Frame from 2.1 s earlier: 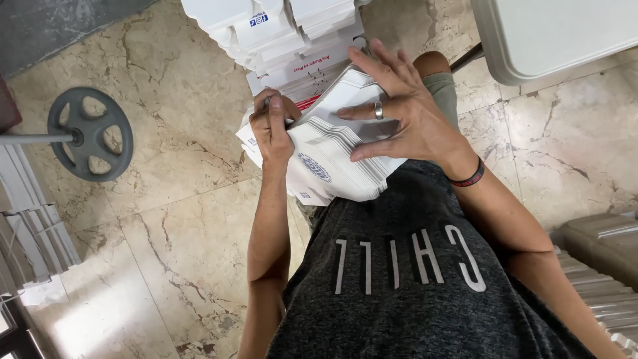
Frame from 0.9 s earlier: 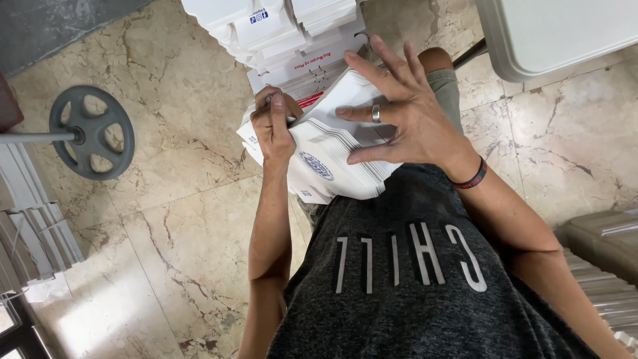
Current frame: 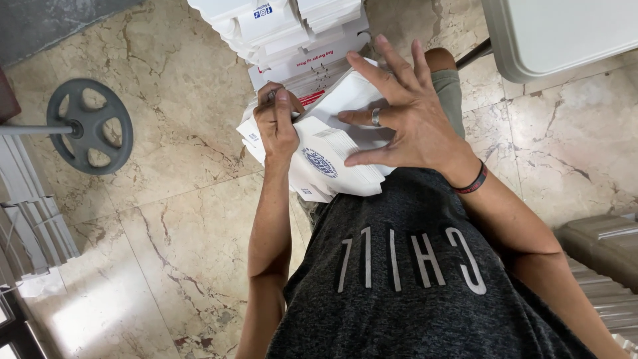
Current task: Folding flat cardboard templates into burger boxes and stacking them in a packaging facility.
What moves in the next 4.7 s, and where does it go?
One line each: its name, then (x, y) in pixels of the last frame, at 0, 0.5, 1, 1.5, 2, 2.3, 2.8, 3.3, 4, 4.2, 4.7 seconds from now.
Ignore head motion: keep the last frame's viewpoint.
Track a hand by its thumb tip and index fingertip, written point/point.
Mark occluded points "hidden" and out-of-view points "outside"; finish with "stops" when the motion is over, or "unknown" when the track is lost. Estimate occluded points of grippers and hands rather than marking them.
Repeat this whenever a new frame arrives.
left hand: (281, 93)/(302, 118) (281, 98)/(296, 129) (283, 95)/(304, 119) (282, 100)/(299, 127) (283, 101)/(291, 131) (283, 101)/(296, 130) (287, 97)/(303, 119) (285, 102)/(308, 123) stops
right hand: (342, 163)/(340, 120) (353, 162)/(342, 122) (339, 171)/(337, 122) (349, 163)/(336, 125) (350, 163)/(336, 125) (350, 163)/(336, 125) (346, 146)/(331, 130) (345, 169)/(331, 131) (340, 160)/(329, 127) (339, 171)/(327, 126) (344, 171)/(329, 129)

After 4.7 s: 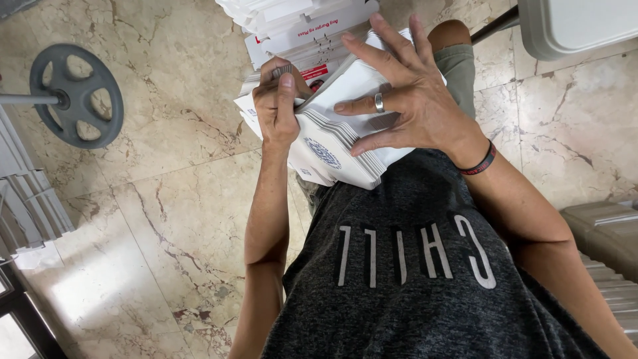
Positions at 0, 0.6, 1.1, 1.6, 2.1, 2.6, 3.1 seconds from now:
bundle of flat white burger box templates: (333, 125) (333, 126) (331, 124) (331, 126) (333, 130) (343, 113) outside
left hand: (285, 78)/(309, 103) (284, 80)/(304, 109) (286, 79)/(310, 103) (290, 80)/(313, 103) (289, 87)/(307, 112) (340, 30)/(334, 83) outside
right hand: (347, 154)/(332, 109) (349, 157)/(334, 111) (337, 113)/(328, 104) (342, 161)/(328, 118) (346, 164)/(331, 123) (408, 138)/(399, 76) outside

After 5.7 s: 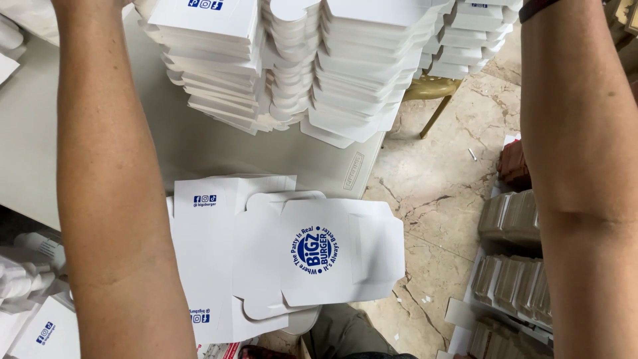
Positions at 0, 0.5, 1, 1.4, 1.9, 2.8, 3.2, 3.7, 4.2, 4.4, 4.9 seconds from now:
bundle of flat white burger box templates: (294, 12) outside outside (249, 155) (253, 266) (253, 240) outside outside outside outside outside

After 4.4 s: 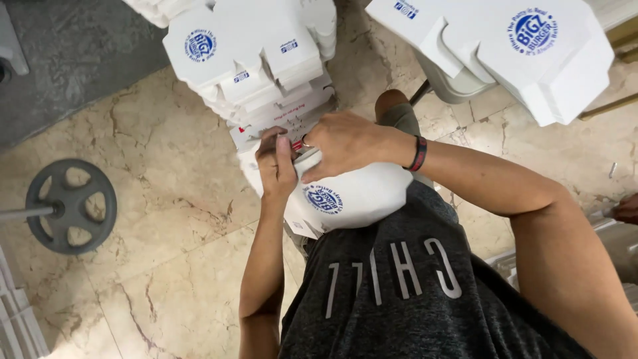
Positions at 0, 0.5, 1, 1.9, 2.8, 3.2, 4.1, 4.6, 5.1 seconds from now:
bundle of flat white burger box templates: (329, 185) (326, 178) (327, 177) (325, 183) (327, 176) stops
left hand: (284, 139)/(297, 156) (270, 137)/(288, 163) (260, 145)/(282, 168) (258, 151)/(281, 175) (260, 148)/(283, 172) (265, 142)/(282, 169) (267, 144)/(286, 171) stops
right hand: (298, 176)/(325, 160) (377, 167)/(374, 168) (371, 176)/(364, 173) (369, 184)/(355, 172) (363, 182)/(347, 160) (356, 185)/(341, 158) (362, 161)/(340, 149) (357, 186)/(340, 158) (362, 167)/(339, 159)

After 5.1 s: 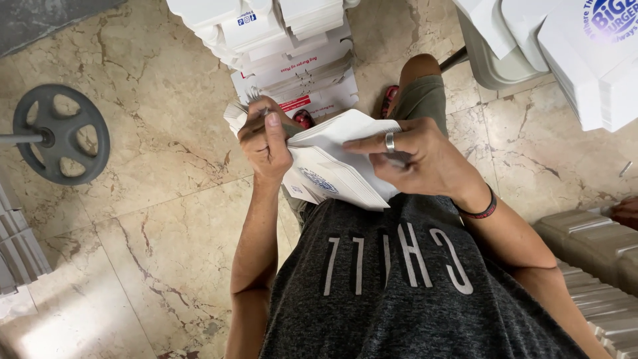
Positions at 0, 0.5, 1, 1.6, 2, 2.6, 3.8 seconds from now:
bundle of flat white burger box templates: (329, 160) (331, 160) (329, 152) (328, 153) (328, 153) outside outside
left hand: (273, 116)/(289, 143) (274, 117)/(289, 146) (277, 112)/(282, 144) (276, 113)/(288, 143) (286, 121)/(292, 143) outside outside
right hand: (372, 162)/(347, 150) (358, 183)/(348, 148) (367, 138)/(347, 129) (359, 180)/(350, 131) (355, 151)/(380, 88) outside outside

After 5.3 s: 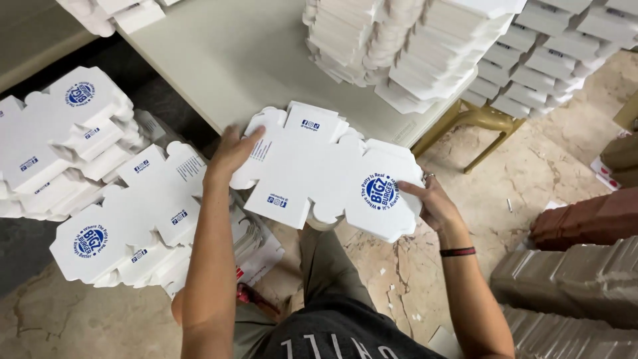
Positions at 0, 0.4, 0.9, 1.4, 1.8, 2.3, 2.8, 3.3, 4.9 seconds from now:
bundle of flat white burger box templates: (321, 172) (308, 140) (310, 128) (307, 122) (130, 177) (62, 222) (99, 221) (93, 220) (137, 182)
left hand: (270, 132)/(238, 130) (222, 150)/(204, 122) (232, 138)/(189, 94) (234, 138)/(202, 105) (63, 202)/(33, 190) (26, 251)/(22, 245) (71, 246)/(57, 262) (57, 246)/(38, 258) (328, 142)/(320, 113)
right hand: (397, 177)/(408, 162) (390, 152)/(425, 104) (398, 137)/(423, 99) (412, 128)/(419, 110) (284, 95)/(297, 96) (161, 141)/(175, 140) (175, 154)/(200, 154) (160, 167)/(188, 153) (507, 67)/(508, 70)

